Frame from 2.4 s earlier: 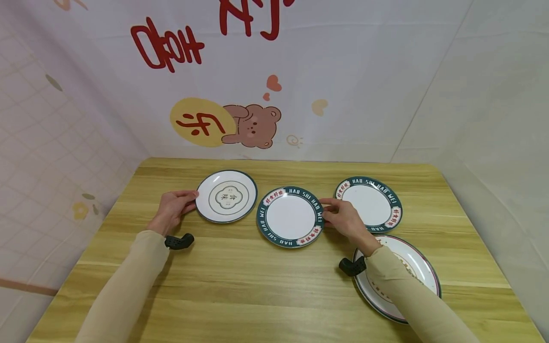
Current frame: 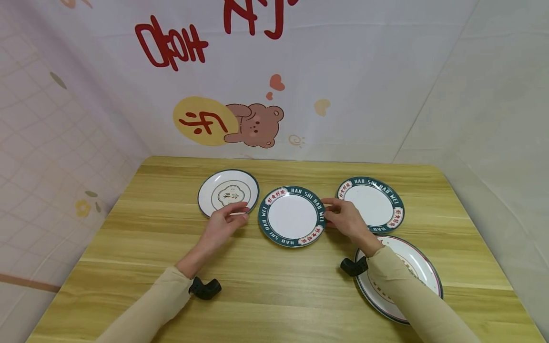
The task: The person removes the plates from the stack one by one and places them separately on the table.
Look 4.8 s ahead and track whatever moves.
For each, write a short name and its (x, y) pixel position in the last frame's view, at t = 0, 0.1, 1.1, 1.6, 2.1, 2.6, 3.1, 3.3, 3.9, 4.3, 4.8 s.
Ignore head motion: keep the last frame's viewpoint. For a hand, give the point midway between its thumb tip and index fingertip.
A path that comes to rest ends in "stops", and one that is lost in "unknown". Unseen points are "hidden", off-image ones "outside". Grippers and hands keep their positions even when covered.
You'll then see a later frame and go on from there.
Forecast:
white plate with lettered teal rim: (293, 216) (293, 216) (293, 216) (292, 218) (289, 218) (288, 219) (286, 220) (285, 221) (283, 225) (267, 219) (241, 212)
left hand: (247, 211) (248, 211) (257, 215) (258, 215) (259, 214) (258, 216) (255, 216) (253, 218) (248, 219) (232, 214) (204, 207)

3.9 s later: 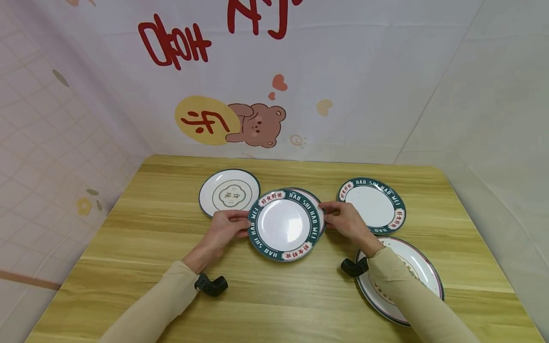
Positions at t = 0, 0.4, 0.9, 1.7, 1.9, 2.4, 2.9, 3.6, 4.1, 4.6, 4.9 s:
white plate with lettered teal rim: (284, 225) (269, 219) (242, 212) (195, 204) (188, 204) (172, 203) (161, 202) stops
left hand: (250, 219) (234, 214) (206, 207) (160, 205) (152, 207) (138, 210) (128, 212) (129, 212) (131, 211) (130, 212) (134, 215)

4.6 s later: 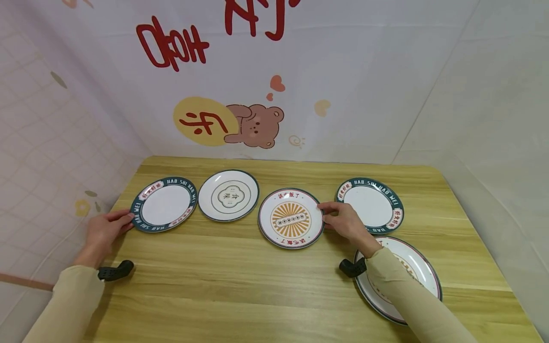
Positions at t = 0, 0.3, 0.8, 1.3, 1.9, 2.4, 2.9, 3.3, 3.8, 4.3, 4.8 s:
left hand: (129, 213) (133, 216) (131, 216) (127, 208) (178, 207) (224, 215) (252, 227) (260, 229) (262, 225) (262, 223) (252, 225)

